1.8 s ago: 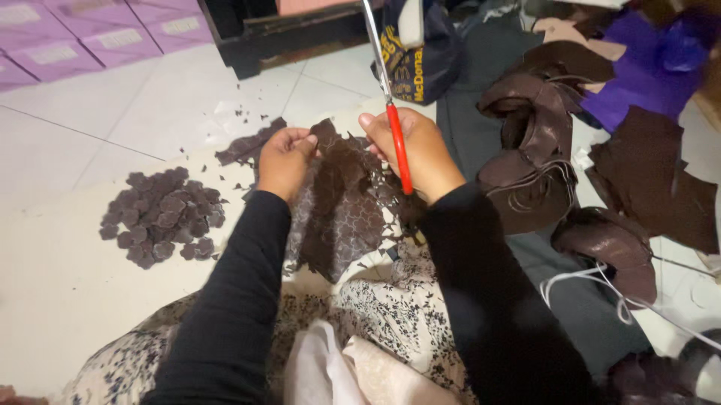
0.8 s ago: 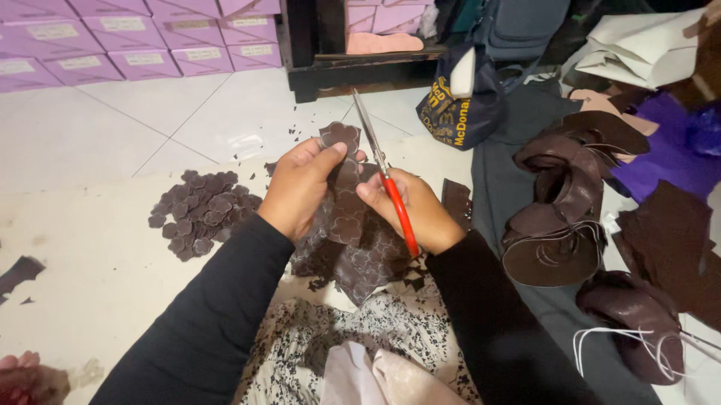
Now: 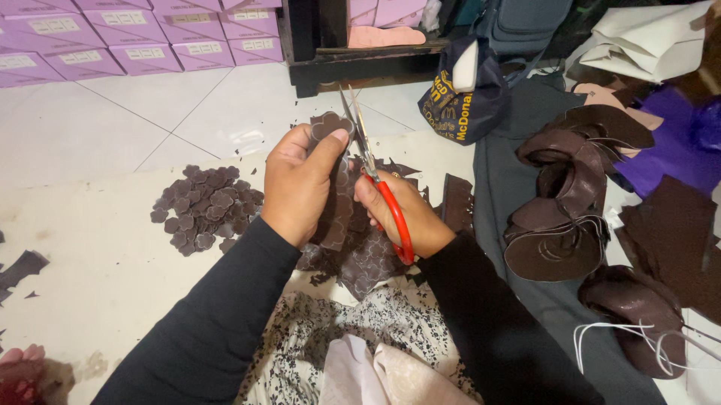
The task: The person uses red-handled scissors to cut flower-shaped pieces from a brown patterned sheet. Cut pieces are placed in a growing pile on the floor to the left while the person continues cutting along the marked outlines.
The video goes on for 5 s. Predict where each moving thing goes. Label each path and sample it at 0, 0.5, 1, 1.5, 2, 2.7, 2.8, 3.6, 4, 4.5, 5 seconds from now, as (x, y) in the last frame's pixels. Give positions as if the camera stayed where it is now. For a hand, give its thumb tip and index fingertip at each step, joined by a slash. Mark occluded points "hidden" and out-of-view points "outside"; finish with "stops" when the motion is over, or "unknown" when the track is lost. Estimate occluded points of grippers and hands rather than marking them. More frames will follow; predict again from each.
red-handled scissors: (372, 172) (371, 173) (371, 172) (406, 153) (409, 146) (405, 150) (398, 154) (371, 176) stops
brown flower-patterned strip: (335, 182) (334, 183) (334, 183) (347, 192) (354, 173) (292, 104) (285, 101) (301, 106) (301, 105) (294, 97) (299, 99)
left hand: (339, 136)/(344, 135) (337, 134)/(341, 137) (336, 132)/(340, 134) (362, 156)/(366, 157) (370, 179)/(336, 159) (332, 131)/(352, 131) (330, 131)/(341, 123) (339, 133)/(329, 119) stops
right hand: (362, 182)/(361, 202) (362, 183)/(365, 208) (359, 177)/(370, 209) (387, 160)/(379, 177) (381, 168)/(383, 162) (372, 176)/(371, 169) (366, 181)/(366, 173) (353, 195)/(358, 205) (357, 192)/(365, 207) stops

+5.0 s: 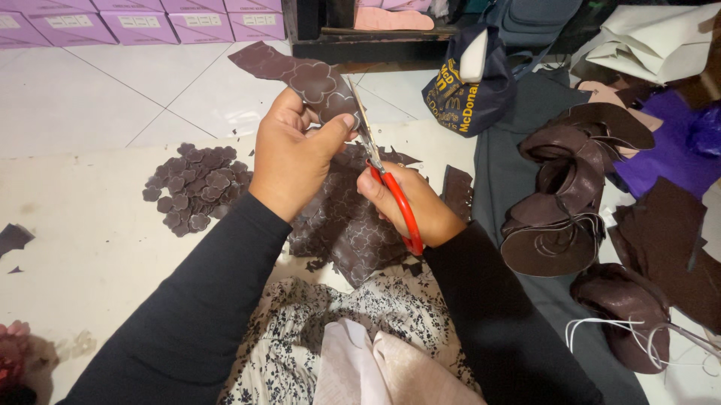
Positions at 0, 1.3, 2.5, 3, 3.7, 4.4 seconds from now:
brown flower-patterned strip: (304, 81) (308, 83) (313, 85) (322, 90) (294, 118) (302, 129)
left hand: (347, 119)/(336, 101) (337, 125)/(334, 94) (340, 133)/(337, 99) (343, 133)/(338, 100) (351, 132)/(352, 132) (358, 128)/(364, 131)
right hand: (363, 177)/(371, 198) (368, 183)/(390, 209) (366, 186)/(385, 206) (369, 187)/(371, 204) (377, 174)/(375, 196) (360, 167)/(346, 172)

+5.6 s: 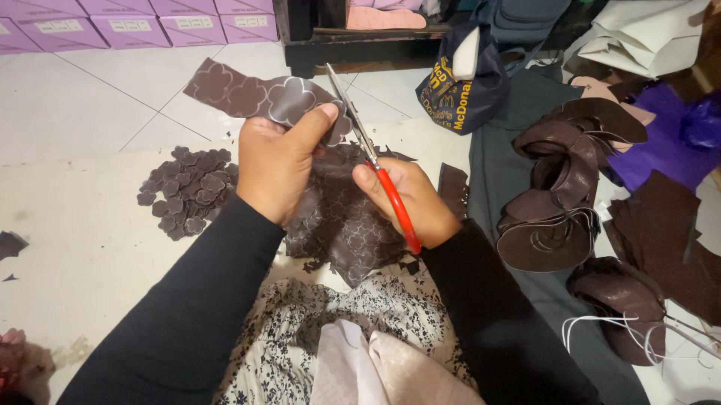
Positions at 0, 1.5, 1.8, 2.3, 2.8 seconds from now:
red-handled scissors: (373, 159) (382, 153) (370, 154) (395, 138) (360, 160)
brown flower-patterned strip: (270, 99) (297, 94) (324, 126) (308, 83) (305, 75)
left hand: (330, 109)/(333, 121) (320, 120)/(320, 105) (325, 121)/(337, 125) (325, 118)/(328, 103) (318, 111)/(315, 78)
right hand: (359, 168)/(378, 198) (357, 177)/(374, 184) (359, 170)/(352, 195) (382, 148)/(378, 161) (356, 174)/(351, 190)

